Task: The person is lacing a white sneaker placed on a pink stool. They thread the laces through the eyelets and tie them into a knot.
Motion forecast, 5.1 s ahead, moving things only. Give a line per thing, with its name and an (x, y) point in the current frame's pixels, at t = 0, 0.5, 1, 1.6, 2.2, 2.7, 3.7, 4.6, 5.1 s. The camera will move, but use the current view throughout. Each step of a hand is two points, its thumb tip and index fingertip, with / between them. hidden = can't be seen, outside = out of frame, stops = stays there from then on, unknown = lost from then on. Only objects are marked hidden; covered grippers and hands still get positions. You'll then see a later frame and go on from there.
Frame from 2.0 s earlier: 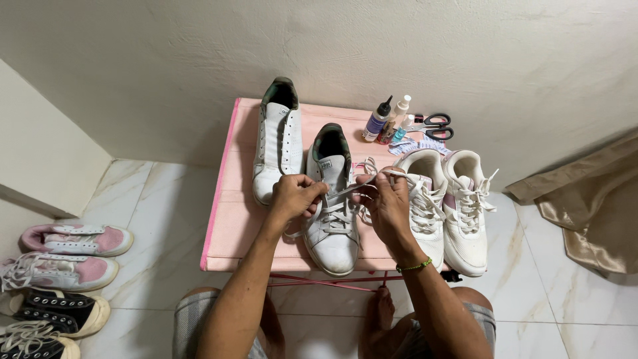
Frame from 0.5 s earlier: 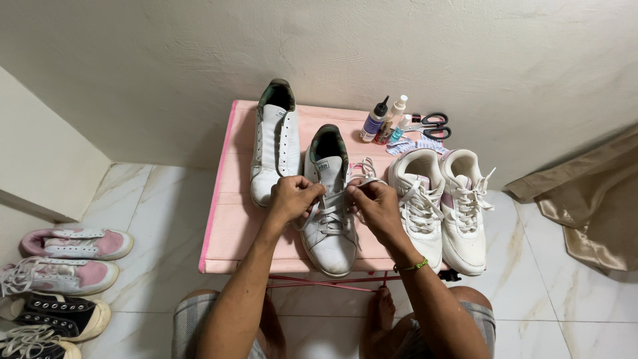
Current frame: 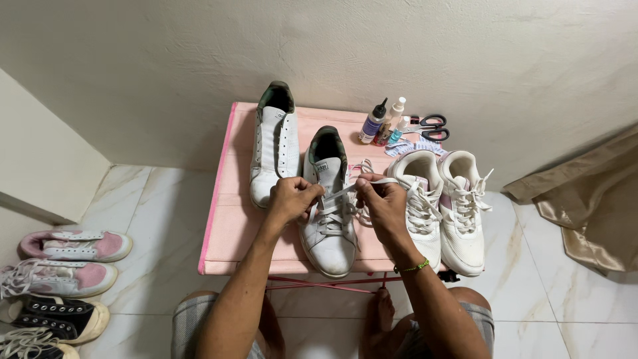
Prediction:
white shoelace: (337, 197) (334, 205) (335, 207) (341, 196) (328, 207) (328, 208) (332, 205) (335, 206) (329, 211)
left hand: (320, 191)/(316, 195) (323, 189)/(317, 195) (321, 189)/(315, 197) (320, 188)/(316, 195) (321, 187)/(316, 196) (322, 186)/(316, 196) (313, 188)/(312, 194) (341, 219)/(335, 174) (335, 218)/(327, 177)
right hand: (358, 179)/(358, 179) (342, 197)/(346, 193) (349, 203)/(351, 201) (366, 188)/(372, 182) (332, 202)/(328, 189) (331, 199)/(331, 199) (347, 192)/(343, 185) (352, 187)/(348, 175) (332, 201)/(327, 193)

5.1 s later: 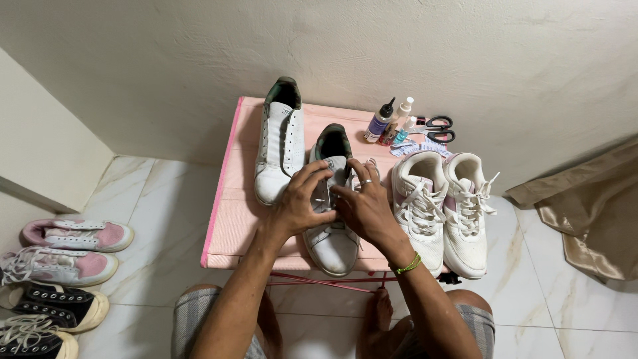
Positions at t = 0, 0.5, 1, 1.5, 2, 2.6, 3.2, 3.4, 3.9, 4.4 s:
left hand: (340, 216)/(333, 175) (337, 210)/(327, 175) (335, 209)/(322, 183) (334, 208)/(319, 184) (337, 208)/(317, 180) (326, 208)/(334, 185) (329, 201)/(329, 185) (325, 196)/(327, 183) (321, 199)/(326, 184) (337, 188)/(337, 184)
right hand: (337, 199)/(333, 191) (337, 201)/(336, 197) (335, 203)/(336, 196) (335, 201)/(337, 194) (335, 200)/(332, 196) (337, 205)/(334, 197) (337, 201)/(336, 199) (334, 202)/(332, 197) (345, 195)/(343, 194) (361, 185)/(353, 170)

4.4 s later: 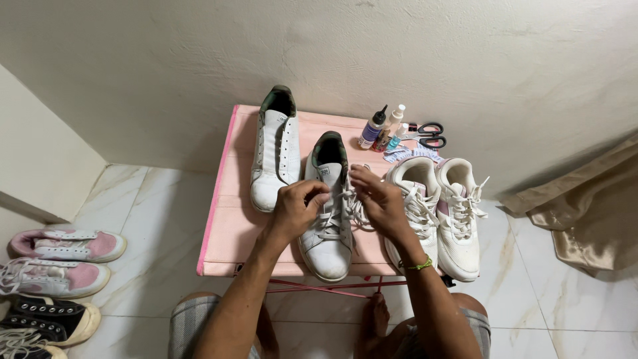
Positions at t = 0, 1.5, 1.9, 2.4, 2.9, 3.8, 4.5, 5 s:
left hand: (332, 193)/(332, 189) (349, 219)/(338, 203) (342, 213)/(332, 218) (336, 205)/(334, 209) (327, 206)/(327, 213) (335, 209)/(333, 212) (351, 207)/(338, 220) (328, 202)/(329, 209)
right hand: (356, 190)/(347, 176) (344, 200)/(349, 196) (343, 200)/(347, 197) (347, 213)/(346, 200) (370, 206)/(365, 201) (354, 197)/(359, 180) (353, 192)/(360, 185) (351, 210)/(357, 178)

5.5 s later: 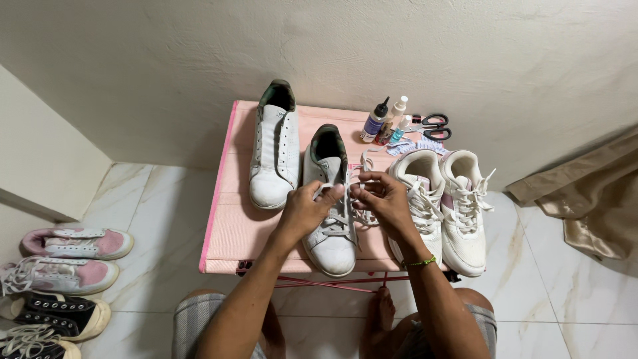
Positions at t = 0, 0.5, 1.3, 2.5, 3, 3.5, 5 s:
left hand: (344, 189)/(332, 201) (327, 200)/(330, 209) (323, 208)/(329, 193) (338, 202)/(330, 210) (332, 199)/(329, 204) (342, 216)/(335, 211) (329, 187)/(329, 200)
right hand: (354, 189)/(359, 175) (358, 192)/(360, 179) (355, 191)/(359, 179) (357, 190)/(364, 178) (359, 190)/(365, 178) (360, 187)/(366, 178) (386, 174)/(395, 160)

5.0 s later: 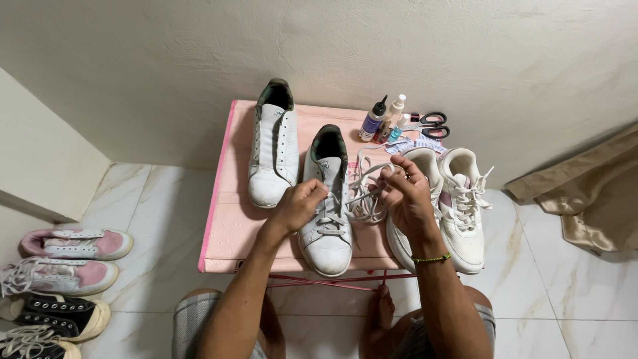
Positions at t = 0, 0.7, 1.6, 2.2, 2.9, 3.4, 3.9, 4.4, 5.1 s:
left hand: (328, 186)/(328, 199) (337, 207)/(334, 202) (331, 192)/(330, 197) (342, 204)/(334, 190) (339, 200)/(331, 207) (336, 204)/(332, 207) (340, 200)/(335, 206) (338, 196)/(331, 205) (329, 190)/(327, 200)
right hand: (384, 172)/(393, 158) (381, 175)/(390, 161) (376, 177)/(385, 166) (375, 177)/(383, 166) (374, 177)/(383, 165) (374, 181)/(383, 163) (375, 180)/(385, 163) (376, 179)/(388, 162) (379, 189)/(378, 183)

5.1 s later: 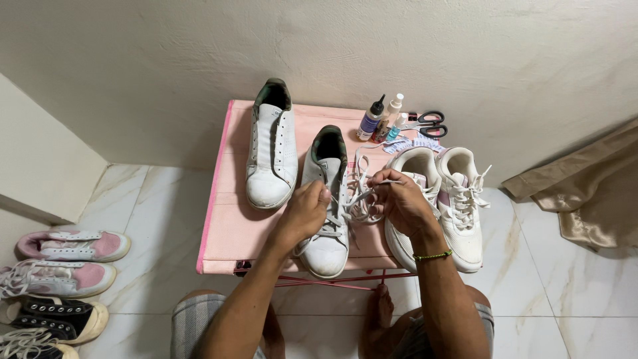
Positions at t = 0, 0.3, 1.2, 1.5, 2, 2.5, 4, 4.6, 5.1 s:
left hand: (328, 190)/(326, 200) (330, 188)/(326, 204) (339, 211)/(336, 205) (327, 201)/(329, 207) (337, 202)/(335, 204) (345, 204)/(336, 211) (326, 196)/(328, 194) (327, 202)/(341, 187) (329, 200)/(327, 196)
right hand: (377, 189)/(377, 183) (382, 194)/(376, 189) (363, 200)/(367, 189) (361, 200)/(364, 189) (365, 195)/(367, 184) (360, 194)/(364, 185) (343, 212)/(352, 199) (343, 219)/(345, 200) (333, 223)/(334, 219)

